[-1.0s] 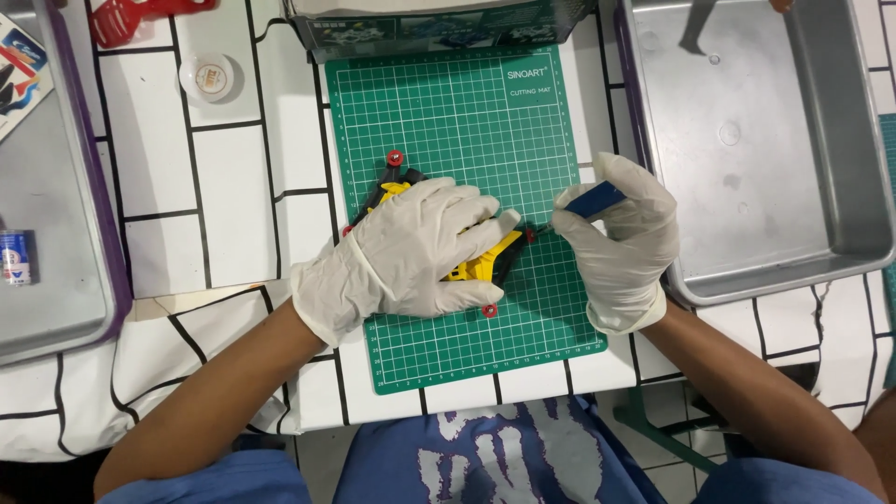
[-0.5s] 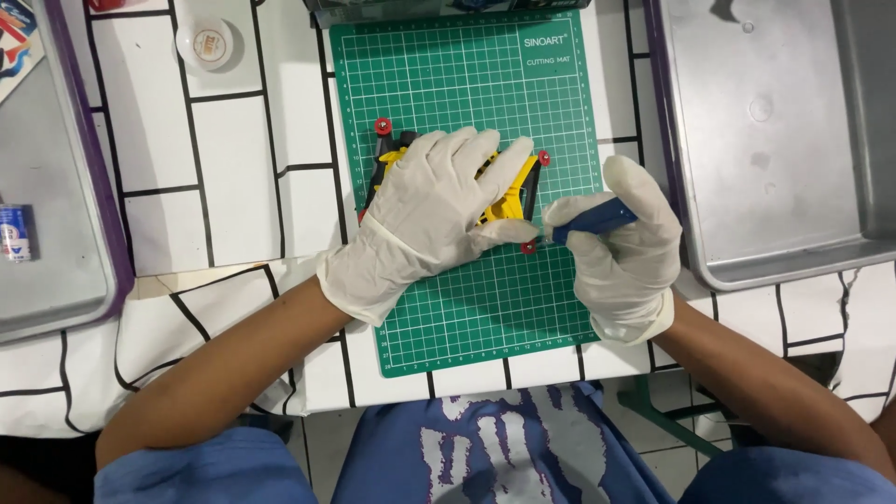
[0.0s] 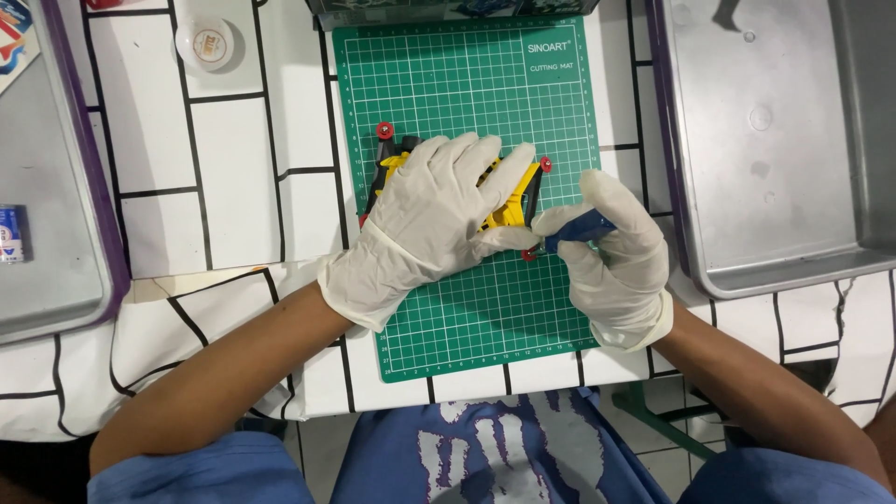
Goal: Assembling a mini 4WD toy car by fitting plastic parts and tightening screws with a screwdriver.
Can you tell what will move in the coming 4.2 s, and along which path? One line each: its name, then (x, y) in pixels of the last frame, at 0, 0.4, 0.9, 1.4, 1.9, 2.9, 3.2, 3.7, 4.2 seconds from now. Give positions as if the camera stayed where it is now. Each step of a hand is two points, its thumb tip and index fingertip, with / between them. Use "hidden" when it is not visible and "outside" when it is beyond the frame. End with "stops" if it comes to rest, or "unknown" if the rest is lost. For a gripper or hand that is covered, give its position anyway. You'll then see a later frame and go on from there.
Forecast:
yellow mini 4WD toy car: (456, 192) (453, 193) (478, 202) (486, 281) (482, 250) (476, 254) (470, 249) (464, 240) (465, 242)
blue-handled screwdriver: (577, 231) (566, 254) (700, 193) (616, 158) (575, 132) (598, 131) (477, 100) (450, 132) (443, 131)
left hand: (536, 248)/(523, 145) (538, 242)/(520, 142) (570, 278)/(547, 159) (529, 310)/(541, 299) (510, 243)/(502, 251) (510, 256)/(502, 235) (488, 300)/(482, 269) (477, 280)/(476, 276) (479, 288)/(471, 272)
right hand: (563, 242)/(594, 177) (543, 251)/(547, 234) (696, 176)/(759, 139) (606, 155)/(666, 93) (568, 138)/(606, 70) (567, 116)/(636, 58) (464, 108)/(493, 13) (455, 141)/(451, 80) (450, 136)/(441, 80)

